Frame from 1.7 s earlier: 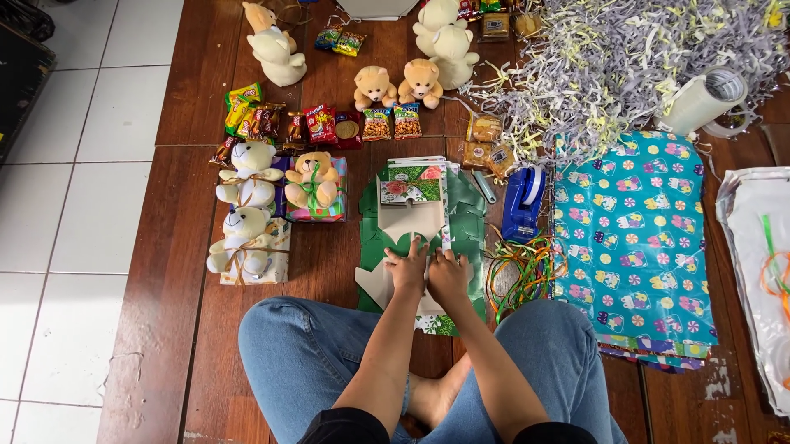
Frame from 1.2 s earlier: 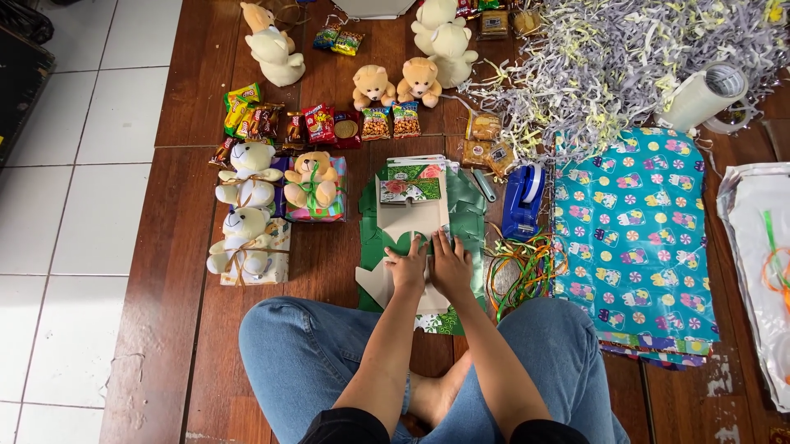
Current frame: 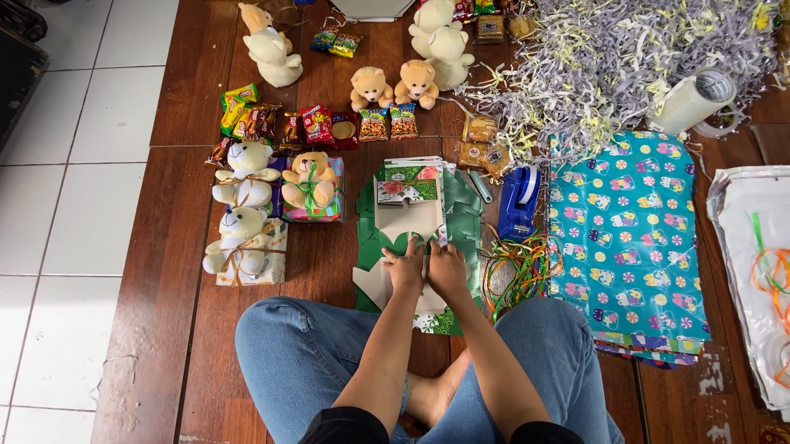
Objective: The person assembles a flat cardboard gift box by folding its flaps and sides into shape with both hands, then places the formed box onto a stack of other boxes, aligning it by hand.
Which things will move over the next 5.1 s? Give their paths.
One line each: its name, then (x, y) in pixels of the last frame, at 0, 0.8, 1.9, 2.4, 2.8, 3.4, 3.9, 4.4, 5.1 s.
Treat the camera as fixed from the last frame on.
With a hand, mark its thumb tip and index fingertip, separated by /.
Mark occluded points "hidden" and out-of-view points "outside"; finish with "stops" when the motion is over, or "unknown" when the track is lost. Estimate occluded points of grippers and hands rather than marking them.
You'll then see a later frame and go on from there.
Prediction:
left hand: (426, 250)/(422, 237) (414, 261)/(425, 245) (415, 262)/(425, 244) (412, 268)/(423, 248) stops
right hand: (435, 261)/(432, 243) (440, 260)/(432, 237) (438, 260)/(433, 241) (432, 261)/(421, 240) (432, 260)/(423, 235) (431, 261)/(422, 237) (442, 260)/(434, 238) (439, 257)/(439, 235) (440, 264)/(439, 262)

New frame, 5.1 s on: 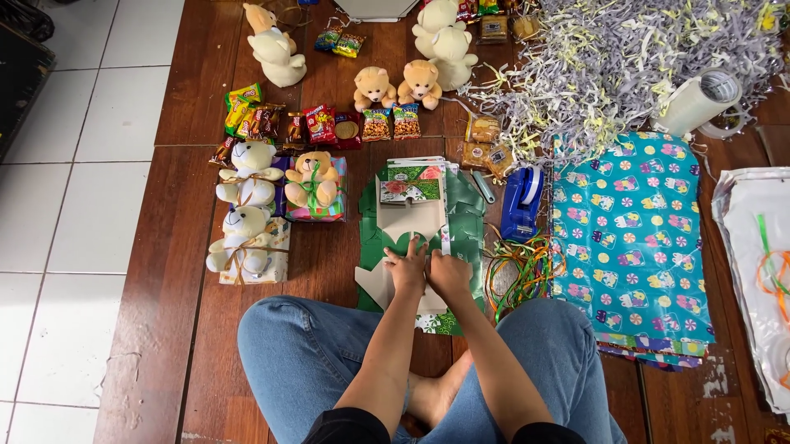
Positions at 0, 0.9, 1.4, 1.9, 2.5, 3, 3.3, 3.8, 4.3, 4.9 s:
left hand: (411, 270)/(427, 244) (413, 278)/(410, 254) (406, 264)/(410, 251) (403, 258)/(396, 240) (403, 269)/(398, 254) (401, 256)/(392, 240) (403, 266)/(393, 248) (404, 258)/(395, 241) (407, 268)/(396, 258) (418, 271)/(405, 256)
right hand: (439, 264)/(438, 261) (419, 268)/(427, 254) (410, 267)/(408, 250) (409, 275)/(405, 250) (407, 274)/(404, 250) (410, 276)/(407, 251) (410, 276)/(407, 250) stops

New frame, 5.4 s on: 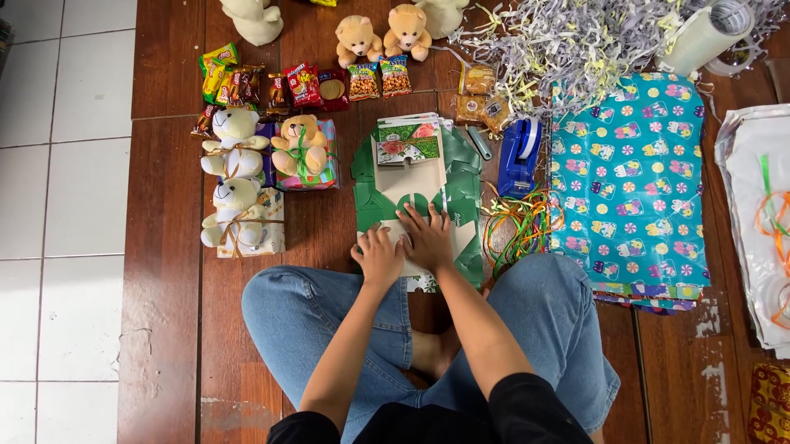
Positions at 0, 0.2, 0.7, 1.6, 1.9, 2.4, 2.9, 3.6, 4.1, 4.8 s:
left hand: (400, 243)/(388, 234) (384, 247)/(366, 238) (372, 240)/(355, 238) (424, 254)/(399, 223) (417, 242)/(427, 211) (412, 240)/(432, 213) (411, 241)/(433, 214) (415, 237)/(430, 216) (415, 235)/(428, 217) (417, 231)/(433, 212)
right hand: (404, 238)/(397, 211) (408, 232)/(416, 195) (455, 238)/(473, 219) (432, 237)/(426, 216) (435, 236)/(428, 223) (439, 219)/(437, 196) (435, 235)/(440, 217) (441, 224)/(429, 194) (436, 229)/(430, 203) (443, 235)/(437, 218)

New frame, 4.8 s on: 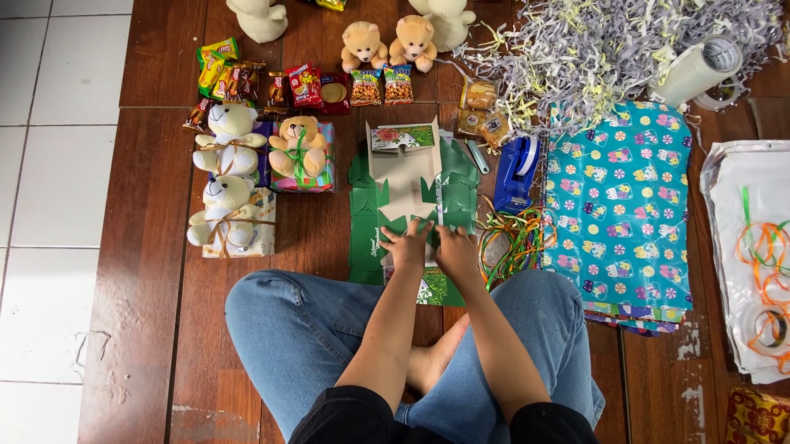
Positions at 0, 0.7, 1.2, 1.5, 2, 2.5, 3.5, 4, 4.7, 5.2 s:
left hand: (415, 241)/(432, 223) (414, 241)/(431, 223) (412, 243)/(431, 223) (417, 240)/(430, 224) (418, 239)/(432, 223) (411, 243)/(431, 221) (398, 243)/(395, 216) (395, 250)/(391, 228) (393, 234)/(385, 213) (383, 260)/(386, 236)
right hand: (442, 246)/(437, 229) (440, 248)/(437, 232) (443, 251)/(444, 246) (436, 229)/(433, 207) (437, 248)/(436, 230) (438, 256)/(441, 255) (403, 248)/(401, 225) stops

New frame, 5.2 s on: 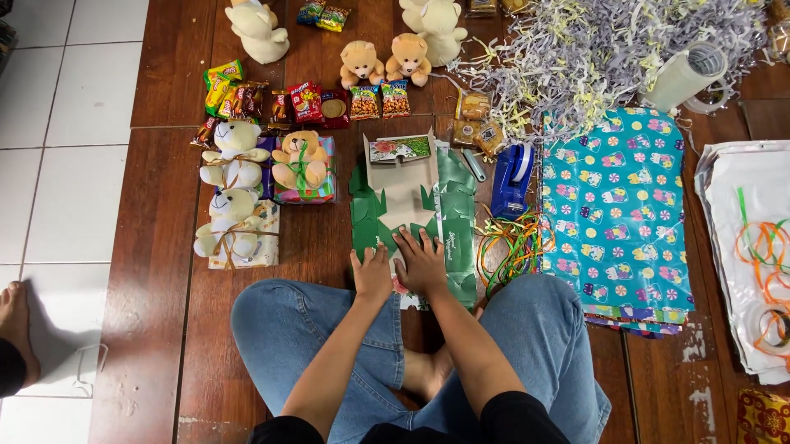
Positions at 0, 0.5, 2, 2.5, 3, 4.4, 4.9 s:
left hand: (381, 270)/(384, 248) (389, 282)/(386, 264) stops
right hand: (395, 259)/(393, 234) (396, 259)/(394, 236) (397, 267)/(407, 232) (414, 265)/(417, 220) (425, 265)/(435, 254) (393, 266)/(420, 252) (416, 264)/(425, 245)

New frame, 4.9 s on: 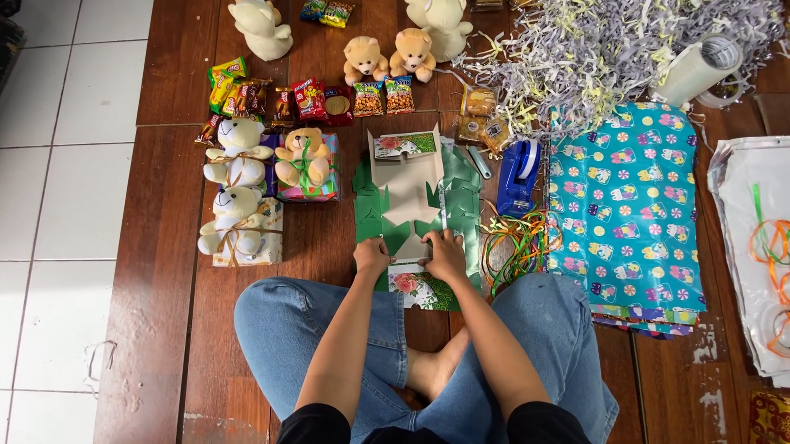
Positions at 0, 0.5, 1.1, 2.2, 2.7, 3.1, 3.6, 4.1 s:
green floral cardboard gift box: (409, 210) (411, 210) (409, 210) (391, 226) (379, 221) (379, 221) (386, 224) (387, 228)
left hand: (388, 260)/(386, 258) (391, 261)/(386, 257) (384, 248)/(376, 237) (354, 234)/(337, 213) (414, 273)/(415, 255) (412, 259)/(417, 249) (402, 245)/(407, 239) (400, 242)/(406, 239)
right hand: (418, 262)/(427, 243) (444, 258)/(438, 249) (438, 236)/(450, 229) (458, 244)/(458, 244) (442, 236)/(442, 222) (453, 227)/(446, 217) (463, 225)/(468, 212) (472, 239)/(475, 238)

